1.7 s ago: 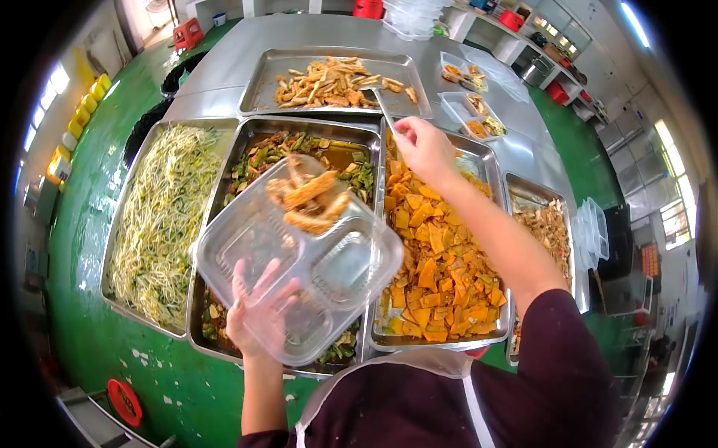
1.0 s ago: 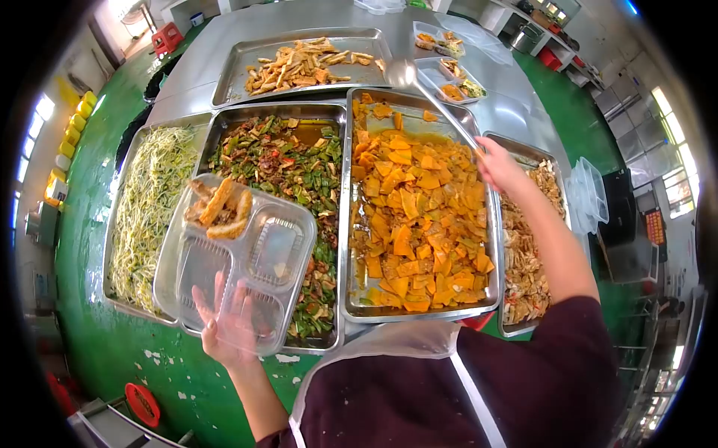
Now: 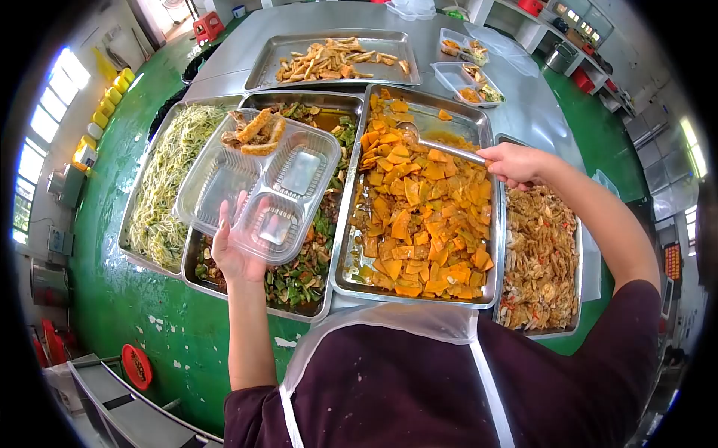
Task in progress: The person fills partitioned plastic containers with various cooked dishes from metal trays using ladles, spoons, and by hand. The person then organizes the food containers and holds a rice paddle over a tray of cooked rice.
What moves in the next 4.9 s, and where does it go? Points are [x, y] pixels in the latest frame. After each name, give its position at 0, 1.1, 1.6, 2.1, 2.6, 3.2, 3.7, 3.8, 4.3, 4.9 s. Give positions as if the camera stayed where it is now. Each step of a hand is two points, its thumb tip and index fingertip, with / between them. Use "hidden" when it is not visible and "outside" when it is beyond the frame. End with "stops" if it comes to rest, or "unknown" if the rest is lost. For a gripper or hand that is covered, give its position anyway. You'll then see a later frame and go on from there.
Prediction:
long steel ladle with wooden grip: [445, 148] [434, 177] [458, 182] [473, 182] [435, 219] [445, 208] [459, 148] [451, 144] [443, 155] [450, 205]
clear four-compartment plastic container: [259, 185] [250, 171] [283, 158] [299, 141] [344, 137] [349, 134] [270, 158] [262, 164] [286, 150] [354, 125]
left hand: [222, 223]/[230, 201] [219, 208]/[225, 186] [245, 189]/[251, 170] [267, 163]/[274, 150] [314, 144]/[333, 142] [317, 153]/[326, 144] [241, 188]/[260, 170] [233, 196]/[252, 176] [260, 177]/[265, 164] [325, 136]/[342, 133]
right hand: [491, 170]/[475, 167] [462, 213]/[453, 199] [481, 226]/[478, 206] [516, 253]/[506, 226] [507, 301]/[497, 257] [517, 306]/[510, 276] [481, 195]/[480, 174] [468, 189]/[466, 171] [470, 197]/[461, 180] [515, 291]/[508, 251]

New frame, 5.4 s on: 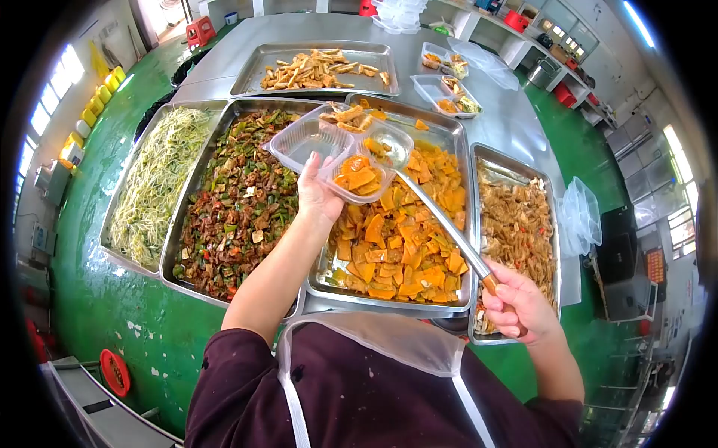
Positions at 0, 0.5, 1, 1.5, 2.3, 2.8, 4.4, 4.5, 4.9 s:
long steel ladle with wooden grip: [441, 217] [460, 178] [357, 136] [268, 120] [250, 142] [236, 150] [218, 159] [238, 169] [173, 120]
clear four-compartment plastic container: [340, 149] [240, 210] [157, 308] [124, 240] [139, 176] [177, 159] [120, 190] [108, 201] [87, 222]
left hand: [313, 152]/[330, 155] [194, 251]/[215, 228] [145, 359]/[155, 331] [103, 277]/[116, 257] [119, 200]/[132, 190] [155, 177]/[167, 171] [99, 219]/[112, 204] [88, 231]/[98, 214] [75, 252]/[80, 236]
right hand: [498, 289]/[481, 259] [507, 235]/[493, 208] [399, 177]/[391, 152] [301, 136]/[290, 123] [273, 157]/[276, 149] [260, 188]/[271, 168] [232, 248]/[242, 215] [251, 243]/[255, 213] [192, 143]/[189, 128]

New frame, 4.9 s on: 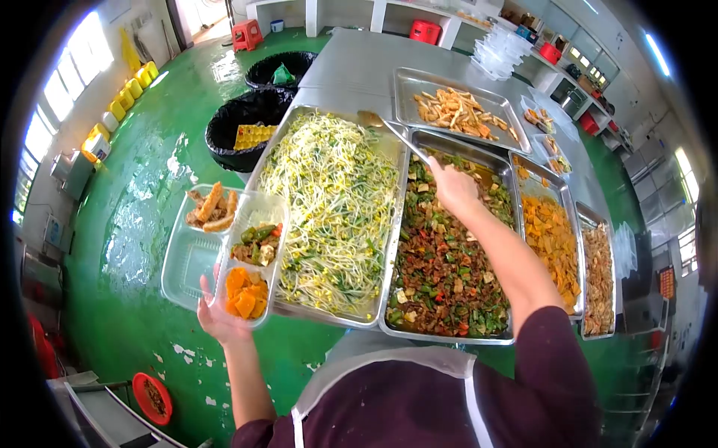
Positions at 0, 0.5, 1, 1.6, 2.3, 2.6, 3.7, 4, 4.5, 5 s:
long steel ladle with wooden grip: [405, 141] [403, 144] [420, 166] [394, 152] [396, 170] [407, 172] [423, 214] [429, 209] [429, 186] [426, 202]
clear four-compartment plastic container: [224, 254] [213, 257] [217, 238] [223, 233] [243, 215] [249, 206] [321, 174] [324, 175] [316, 182] [310, 188]
left hand: [200, 302]/[205, 275] [193, 306]/[199, 280] [194, 288]/[202, 261] [197, 284]/[205, 258] [212, 261]/[224, 236] [219, 247]/[228, 229] [291, 193]/[302, 183] [294, 189]/[305, 182] [280, 195]/[295, 184] [275, 203]/[288, 192]
right hand: [447, 182]/[436, 161] [469, 175]/[448, 157] [451, 197]/[444, 193] [420, 185]/[414, 178] [420, 203]/[414, 193] [433, 199]/[424, 193] [457, 288]/[457, 252] [481, 287]/[472, 254] [496, 263]/[480, 230] [493, 283]/[481, 250]

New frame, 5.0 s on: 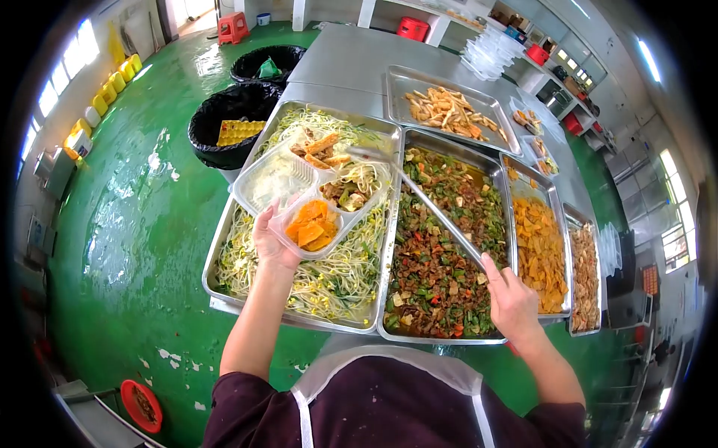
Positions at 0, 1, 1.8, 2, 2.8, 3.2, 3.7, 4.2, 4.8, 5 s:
long steel ladle with wooden grip: [431, 207] [561, 268] [609, 294] [623, 276] [636, 284] [634, 296] [637, 316] [615, 276] [613, 252] [612, 252]
clear four-compartment plastic container: [309, 190] hidden [573, 250] [580, 230] [571, 185] stops
clear four-compartment plastic container: [611, 249] [611, 249] [611, 249] [611, 249] [611, 249] [611, 249] [633, 238] [621, 254] [583, 262] [586, 257]
right hand: [497, 288]/[487, 257] [577, 326]/[580, 308] [606, 340]/[614, 326] [615, 327]/[622, 314] [624, 309]/[629, 307] [622, 319]/[626, 316] [619, 342]/[624, 338] [611, 306]/[615, 295] [616, 277]/[616, 266] [614, 275]/[614, 265]

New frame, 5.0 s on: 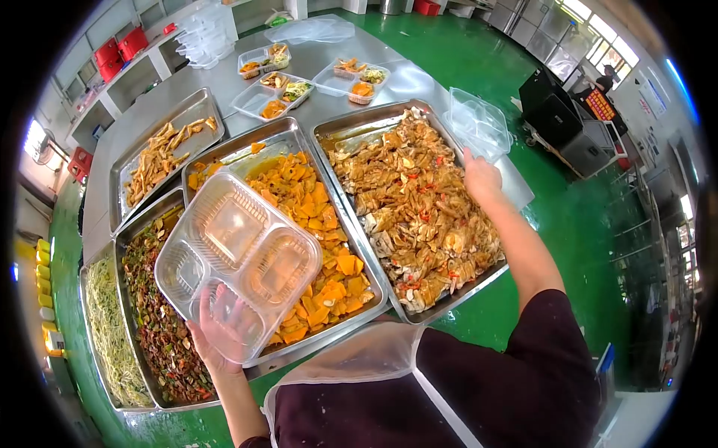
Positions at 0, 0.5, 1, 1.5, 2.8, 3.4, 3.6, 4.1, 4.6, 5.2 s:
long steel ladle with wooden grip: [444, 133] [423, 138] [384, 145] [402, 156] [376, 149] [401, 144] [385, 162] [352, 171] [388, 170] [404, 206]
clear four-compartment plastic container: [238, 264] [257, 264] [250, 277] [246, 286] [246, 280] [238, 283] [237, 276] [228, 260] [253, 211] [308, 211]
left hand: [188, 322]/[209, 289] [196, 313]/[219, 284] [197, 328]/[213, 298] [194, 336]/[210, 305] [193, 328]/[211, 301] [190, 328]/[207, 302] [189, 322]/[205, 296] [182, 306]/[200, 278] [207, 231]/[230, 222] [250, 208]/[272, 207]
right hand: [474, 169]/[467, 150] [457, 175]/[445, 153] [431, 180]/[416, 160] [439, 179]/[430, 176] [427, 192]/[414, 168] [444, 178]/[430, 160] [415, 185]/[409, 185] [358, 190]/[361, 191] [415, 196]/[409, 190] [471, 245]/[446, 224]

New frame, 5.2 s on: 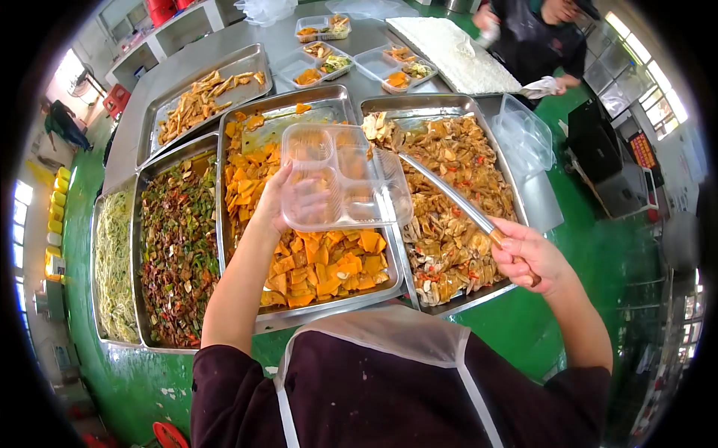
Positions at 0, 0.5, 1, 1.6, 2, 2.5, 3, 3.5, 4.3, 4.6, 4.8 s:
long steel ladle with wooden grip: [445, 190] [429, 198] [395, 201] [393, 186] [373, 182] [446, 146] [439, 158] [469, 165] [447, 186] [449, 184] [437, 182]
clear four-compartment plastic container: [344, 177] [279, 158] [281, 189] [266, 194] [242, 207] [246, 228] [264, 209] [305, 175] [332, 178] [324, 185] [307, 194]
left hand: [287, 160]/[309, 165] [258, 178]/[262, 160] [258, 212]/[266, 203] [240, 232]/[254, 212] [222, 245]/[226, 224] [220, 264]/[234, 245] [237, 243]/[247, 227] [281, 207]/[287, 190] [304, 206]/[317, 193] [296, 220]/[302, 204] [283, 233]/[293, 212]
right hand: [504, 245]/[482, 219] [500, 265]/[477, 232] [468, 266]/[452, 233] [474, 253]/[459, 222] [482, 230]/[454, 208] [474, 187]/[466, 165] [460, 183]/[458, 181] [499, 205]/[488, 187] [503, 266]/[499, 235] [511, 260]/[506, 229] [505, 262]/[499, 229]

